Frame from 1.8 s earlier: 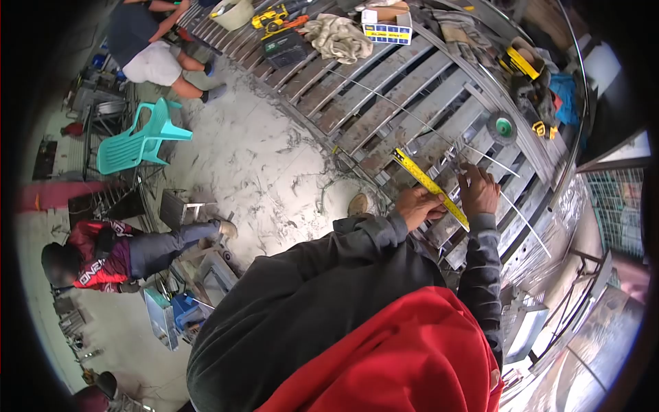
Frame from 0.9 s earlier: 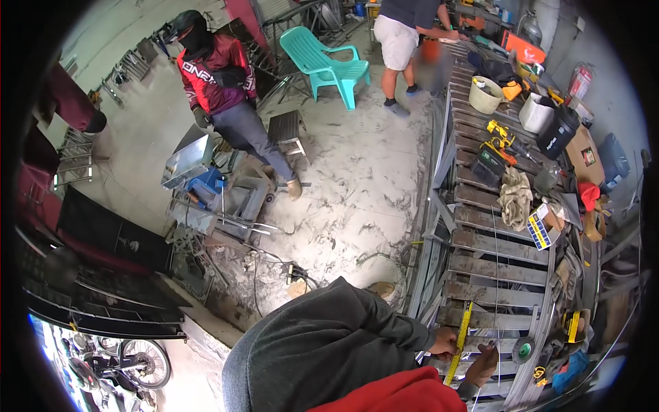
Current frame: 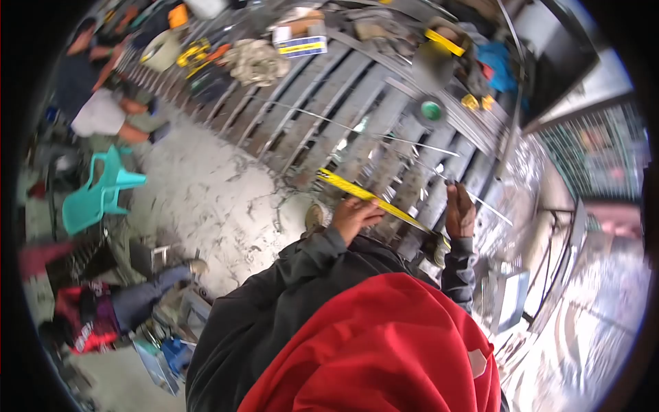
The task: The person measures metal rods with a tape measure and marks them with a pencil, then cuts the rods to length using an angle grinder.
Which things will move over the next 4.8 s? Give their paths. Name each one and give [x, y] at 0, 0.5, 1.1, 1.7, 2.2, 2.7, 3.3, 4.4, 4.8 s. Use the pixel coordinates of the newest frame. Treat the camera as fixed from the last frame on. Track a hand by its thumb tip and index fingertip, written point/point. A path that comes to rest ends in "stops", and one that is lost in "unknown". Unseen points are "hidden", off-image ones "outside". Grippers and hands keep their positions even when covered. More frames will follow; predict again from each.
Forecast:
yellow and black tape measure: [435, 247] [442, 251] [444, 252] [444, 251] [442, 252] [428, 232] [443, 243] stops
white marker pen: [453, 187] [478, 215] [471, 217] [469, 227] [474, 226] [435, 243] [420, 254] [417, 251] [418, 249]
right hand: [451, 187]/[451, 183] [473, 215]/[478, 216] [465, 218]/[473, 213] [461, 233]/[474, 224] [470, 231]/[478, 218] [439, 241]/[444, 224] [415, 245]/[422, 242] stops

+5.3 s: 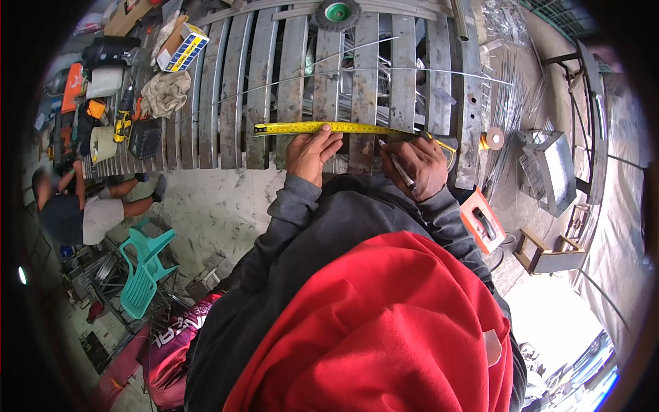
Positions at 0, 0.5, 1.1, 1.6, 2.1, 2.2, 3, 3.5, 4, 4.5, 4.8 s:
white marker pen: [397, 165] [398, 165] [398, 166] [399, 165] [399, 166] [399, 166] [424, 148] [425, 146] [433, 140] [454, 111] hidden
left hand: [325, 128]/[328, 128] [325, 127]/[328, 128] [326, 128]/[328, 128] [326, 128]/[328, 128] [325, 128]/[328, 128] [326, 128]/[328, 128] [325, 129]/[331, 129] [341, 139]/[347, 146] [349, 139]/[354, 144] [339, 140]/[345, 143] [344, 143]/[349, 144]
right hand: [387, 160]/[392, 153] [387, 159]/[392, 153] [386, 159]/[394, 154] [386, 159]/[394, 153] [386, 158]/[393, 153] [386, 159]/[393, 153] [415, 142]/[416, 121] [418, 136]/[418, 121] [408, 135]/[437, 106] [449, 103]/[449, 88] [443, 99]/[442, 87]

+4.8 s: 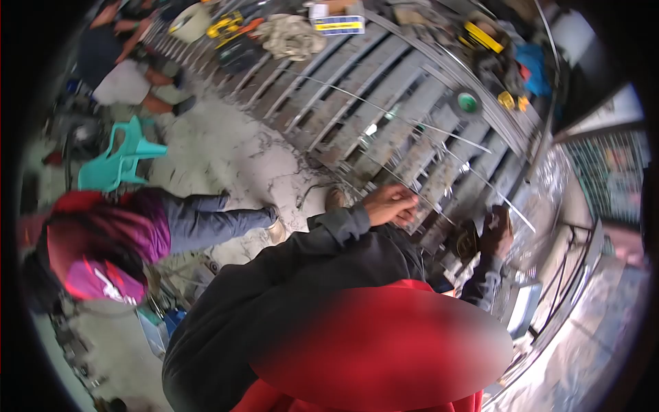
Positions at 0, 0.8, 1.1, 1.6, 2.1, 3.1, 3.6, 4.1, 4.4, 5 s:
yellow and black tape measure: [463, 240] [463, 240] [463, 240] [463, 240] [463, 240] [463, 240] [463, 240] [463, 240] [463, 240] [471, 214]
white marker pen: hidden hidden hidden hidden [408, 194] [467, 171] [490, 173] [493, 177] stops
short thin metal rod: [410, 188] [413, 196] [396, 155] [398, 169] [403, 189] [411, 223] [427, 222] [442, 220] [450, 219] [409, 185]
left hand: [414, 200]/[414, 202] [417, 197]/[419, 199] [381, 146]/[390, 157] [381, 152]/[389, 166] [391, 185]/[391, 187] [461, 180]/[474, 178] [487, 170]/[489, 177] [487, 182]/[490, 185] [437, 207]/[445, 203] [404, 214]/[412, 202]
right hand: [491, 215]/[496, 207] [417, 212]/[434, 204] [458, 189]/[432, 196] [435, 187]/[410, 206] [427, 173]/[393, 174] [436, 239]/[424, 222] [470, 272]/[461, 256] [472, 286]/[466, 274] [463, 268]/[486, 260] [458, 226]/[486, 197]

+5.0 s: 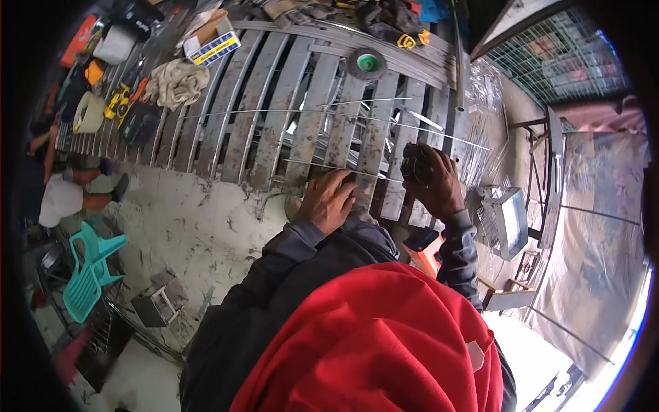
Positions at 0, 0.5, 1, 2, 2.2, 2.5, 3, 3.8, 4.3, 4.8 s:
yellow and black tape measure: [416, 167] [345, 131] [338, 128] [348, 120] stops
short thin metal rod: [343, 169] [334, 168] [333, 168] [383, 177] [407, 177] [451, 193] [450, 201] [459, 200] [454, 197] [434, 198]
left hand: [351, 199]/[353, 184] [343, 201]/[346, 190] [335, 204]/[338, 197] [352, 177]/[359, 170] [373, 177]/[379, 172] [428, 185]/[434, 182] [434, 194]/[437, 191] [444, 195]/[445, 189] [443, 195]/[442, 191] [432, 195]/[431, 191]
right hand: [407, 185]/[421, 145] [348, 152]/[343, 110] [337, 122]/[351, 125] [490, 243]/[485, 239] [477, 255]/[470, 253] [468, 251]/[460, 247] [453, 236]/[446, 234] [442, 246]/[435, 244] [439, 217]/[434, 217] [429, 202]/[434, 213]

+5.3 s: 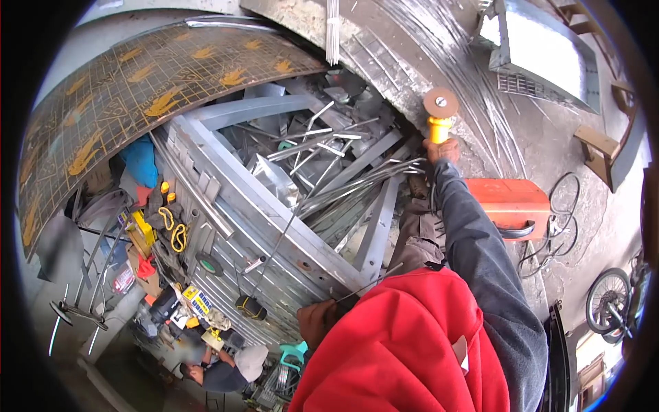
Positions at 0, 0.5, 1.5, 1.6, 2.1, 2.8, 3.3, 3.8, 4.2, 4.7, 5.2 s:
short thin metal rod: [360, 289] [342, 305] [332, 322] [332, 322] [332, 322] [333, 305] [328, 303] stops
yellow and black angle grinder: [439, 129] [439, 226] outside outside outside [431, 345] [412, 334] [408, 331] [410, 330] [411, 331] [403, 333]
left hand: [334, 308]/[330, 303] [332, 310]/[329, 305] [389, 384]/[396, 373] [398, 390]/[407, 377] [398, 377]/[397, 361] [333, 305]/[329, 305] stops
right hand: [424, 143]/[446, 144] [426, 237]/[443, 225] [424, 411]/[437, 400] outside/[431, 405] [412, 405]/[426, 387] [424, 338]/[447, 318] [408, 328]/[430, 308] [405, 326]/[427, 307] [408, 324]/[428, 306] [408, 326]/[430, 307] [401, 327]/[421, 310]

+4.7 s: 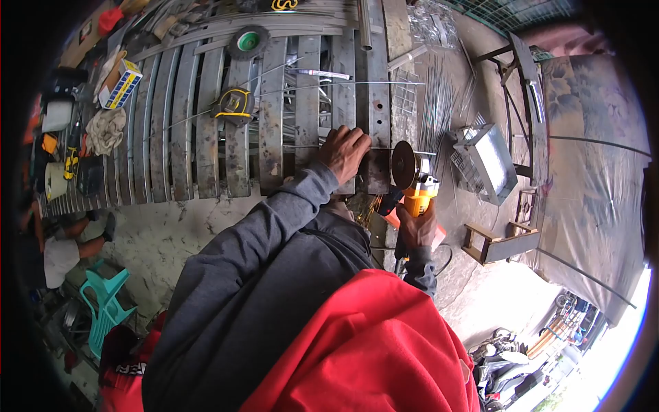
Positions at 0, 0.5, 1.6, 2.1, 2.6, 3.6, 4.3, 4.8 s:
short thin metal rod: [348, 147] [345, 147] [338, 147] [325, 145] stops
yellow and black angle grinder: [417, 199] [418, 193] [415, 194] [451, 198] [458, 195] [403, 166] [409, 148] [405, 155]
left hand: [366, 149]/[364, 145] [366, 150]/[364, 145] [366, 151]/[364, 146] [375, 202]/[387, 176] [386, 228]/[390, 213] [347, 196]/[350, 163] [305, 208]/[304, 186] [357, 207]/[343, 169]
right hand: [401, 205]/[417, 199] [401, 200]/[418, 193] [399, 203]/[416, 196] [444, 194]/[437, 190] [470, 189]/[460, 176] [400, 160]/[389, 167] [397, 146]/[407, 153] [392, 157]/[405, 164]

